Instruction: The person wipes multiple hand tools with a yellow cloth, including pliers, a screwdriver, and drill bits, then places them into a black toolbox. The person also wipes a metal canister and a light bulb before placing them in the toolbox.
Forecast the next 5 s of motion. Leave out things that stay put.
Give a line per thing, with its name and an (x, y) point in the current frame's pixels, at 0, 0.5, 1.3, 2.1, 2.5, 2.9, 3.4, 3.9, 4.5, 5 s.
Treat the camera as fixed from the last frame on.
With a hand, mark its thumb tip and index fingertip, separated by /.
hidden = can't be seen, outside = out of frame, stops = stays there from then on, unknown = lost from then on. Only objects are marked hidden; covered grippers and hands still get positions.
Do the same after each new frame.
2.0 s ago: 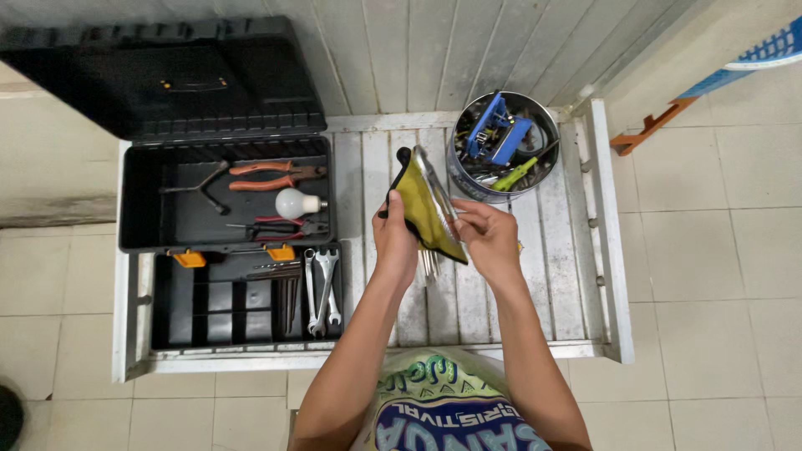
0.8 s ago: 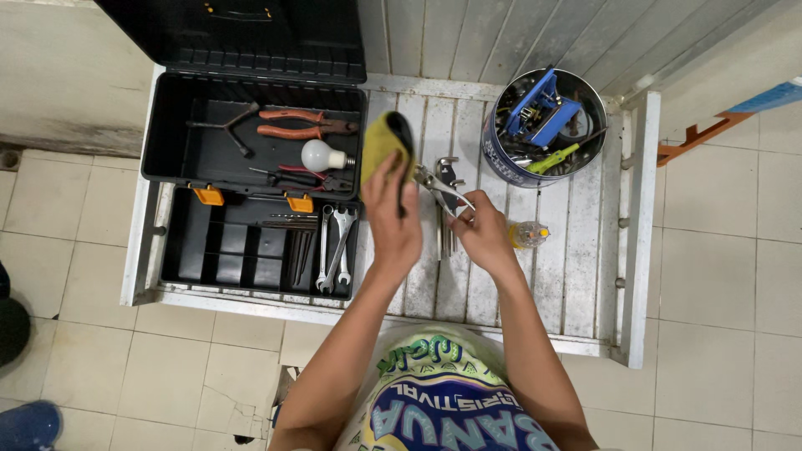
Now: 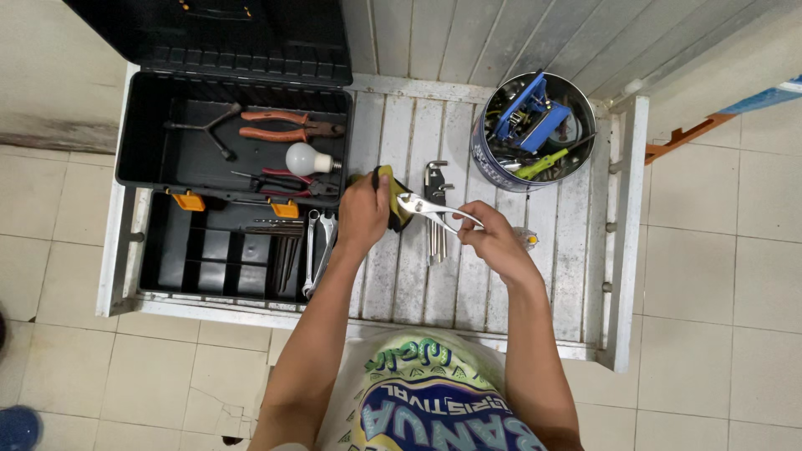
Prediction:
yellow cloth with black trim: (390, 195) (418, 202) (357, 208) (371, 228) (343, 207) (364, 205) (365, 200) (386, 199) (376, 204) (393, 211)
silver slip-joint pliers: (432, 210) (441, 220) (457, 236) (403, 239) (414, 212) (412, 212) (410, 212) (408, 206) (407, 199) (428, 180)
left hand: (385, 174)/(383, 186) (464, 232)/(460, 203) (342, 210)/(358, 220) (381, 229)/(369, 222) (320, 194)/(339, 196) (417, 219)/(414, 182) (385, 204)/(375, 198) (429, 208)/(425, 172) (381, 194)/(376, 213) (395, 196)/(384, 219)
right hand: (464, 236)/(455, 223) (463, 216)/(453, 213) (514, 231)/(490, 249) (428, 218)/(410, 237) (465, 202)/(442, 218) (440, 187)/(420, 210) (444, 192)/(423, 210) (442, 184)/(423, 186) (426, 196)/(413, 195) (423, 193)/(405, 184)

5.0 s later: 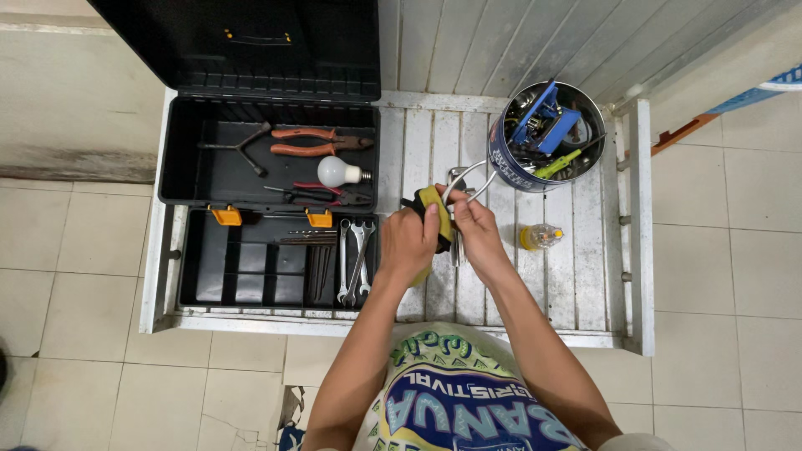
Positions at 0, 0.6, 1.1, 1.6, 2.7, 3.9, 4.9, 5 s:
yellow cloth with black trim: (430, 219) (430, 196) (399, 189) (378, 204) (414, 205) (418, 207) (423, 201) (422, 199)
silver slip-joint pliers: (462, 188) (446, 212) (433, 231) (415, 214) (437, 217) (442, 211) (460, 204) (461, 201)
left hand: (433, 205)/(420, 228) (458, 207)/(452, 166) (405, 179)/(401, 194) (352, 172)/(373, 186) (419, 198)/(406, 197) (419, 192)/(406, 193) (436, 198)/(417, 198) (437, 198)/(418, 204)
right hand: (460, 201)/(439, 193) (471, 201)/(451, 198) (447, 221)/(426, 232) (446, 222)/(439, 230) (446, 223)/(436, 221) (467, 209)/(452, 209) (478, 205)/(473, 194) (482, 203)/(477, 191)

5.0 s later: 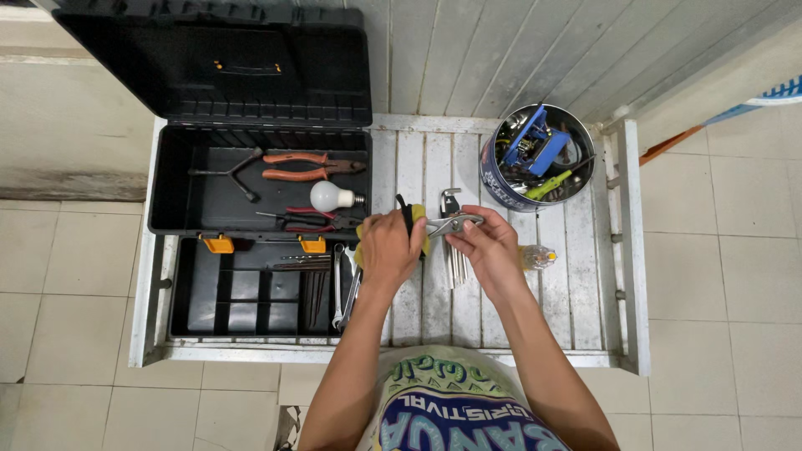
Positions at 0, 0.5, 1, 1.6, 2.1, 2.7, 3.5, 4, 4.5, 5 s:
yellow cloth with black trim: (409, 223) (409, 251) (407, 208) (390, 226) (419, 213) (382, 225) (374, 198) (417, 206) (401, 238) (400, 228)
silver slip-joint pliers: (447, 224) (445, 212) (441, 247) (422, 227) (437, 240) (444, 245) (424, 220) (446, 237) (428, 235) (433, 229)
left hand: (423, 222)/(405, 227) (419, 235)/(409, 236) (430, 211)/(422, 180) (376, 191)/(383, 196) (424, 218)/(416, 202) (425, 219)/(418, 190) (379, 202)/(379, 196) (433, 214)/(421, 208) (389, 202)/(389, 218) (450, 233)/(442, 215)
right hand: (469, 225)/(463, 213) (449, 217)/(433, 209) (440, 221)/(423, 213) (436, 232)/(423, 234) (442, 233)/(437, 251) (449, 226)/(435, 241) (442, 230)/(432, 229) (445, 247)/(442, 222) (426, 255)/(443, 236) (445, 243)/(448, 232)

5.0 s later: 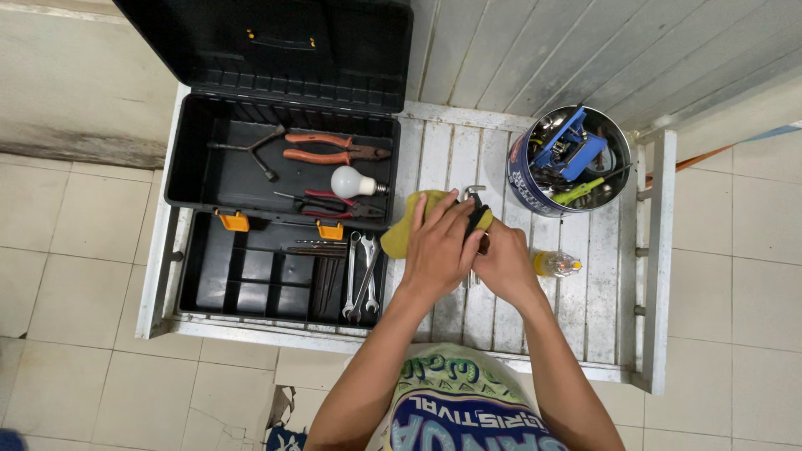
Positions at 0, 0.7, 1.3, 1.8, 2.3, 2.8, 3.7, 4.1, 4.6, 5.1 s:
yellow cloth with black trim: (426, 220) (410, 211) (423, 252) (413, 280) (369, 293) (195, 281) (167, 218) (185, 223) (190, 228) (194, 230)
silver slip-joint pliers: (459, 225) (466, 217) (471, 258) (461, 285) (416, 219) (253, 170) (253, 161) (266, 178) (265, 196) (264, 199)
left hand: (478, 231)/(470, 212) (390, 203)/(405, 199) (409, 238)/(413, 231) (381, 278)/(381, 260) (359, 269)/(356, 246) (226, 230)/(231, 214) (203, 181)/(205, 153) (215, 194)/(226, 166) (215, 203)/(229, 183) (220, 203)/(234, 184)
right hand: (470, 240)/(473, 229) (469, 253)/(486, 246) (476, 296)/(493, 290) (478, 324)/(487, 315) (407, 264)/(422, 269) (279, 209)/(267, 186) (265, 163)/(264, 156) (284, 187)/(293, 184) (282, 200)/(290, 194) (286, 202)/(293, 198)

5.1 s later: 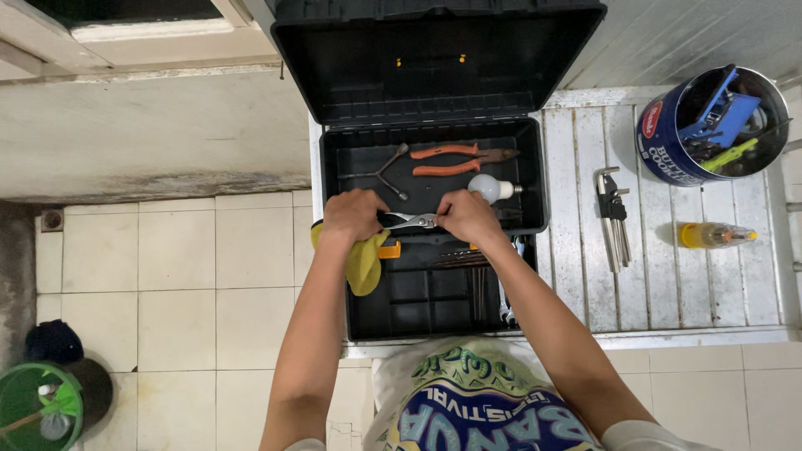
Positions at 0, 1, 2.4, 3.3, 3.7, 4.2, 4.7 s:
yellow cloth with black trim: (360, 259) (362, 259) (377, 260) (647, 278) (701, 262) (688, 221) (683, 208)
left hand: (380, 231)/(387, 211) (366, 214)/(367, 205) (380, 232)/(377, 212) (660, 269)/(641, 255) (692, 238)/(675, 245) (694, 190)/(681, 194) (680, 165)/(673, 179)
right hand: (437, 222)/(441, 217) (432, 220)/(424, 215) (432, 217)/(426, 194) (647, 256)/(644, 250) (704, 229)/(698, 214) (762, 175)/(765, 169) (750, 150)/(763, 149)

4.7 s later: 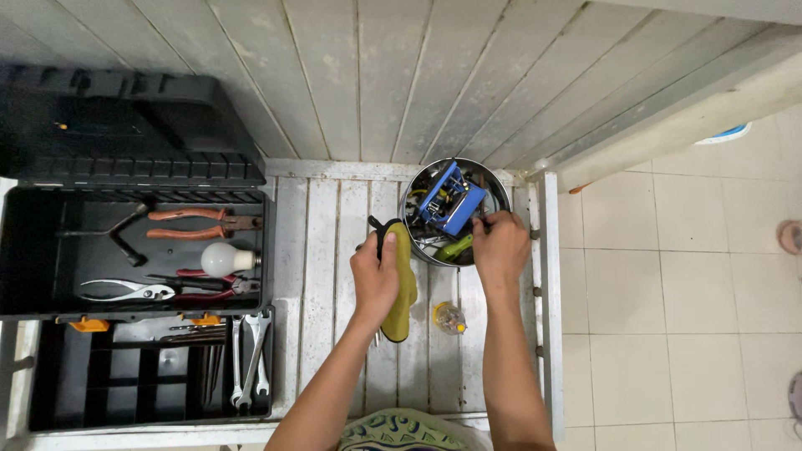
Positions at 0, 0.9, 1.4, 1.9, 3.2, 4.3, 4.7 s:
yellow cloth with black trim: (397, 278) (388, 275) (353, 269) (369, 283) (361, 302) (334, 295) (320, 301)
thin dark metal file: (482, 218) (406, 228) (398, 285) (405, 292) hidden hidden (364, 305)
left hand: (391, 234)/(393, 247) (383, 274)/(387, 271) (392, 305)/(378, 275) (401, 316)/(394, 277) (391, 316)/(375, 299) (382, 304)/(373, 286) (345, 289)/(336, 289)
right hand: (477, 218)/(489, 217) (425, 252)/(423, 254) (400, 276)/(396, 286) (401, 284)/(402, 277) (397, 298)/(403, 296) (398, 295)/(404, 291) (370, 314)/(370, 302)

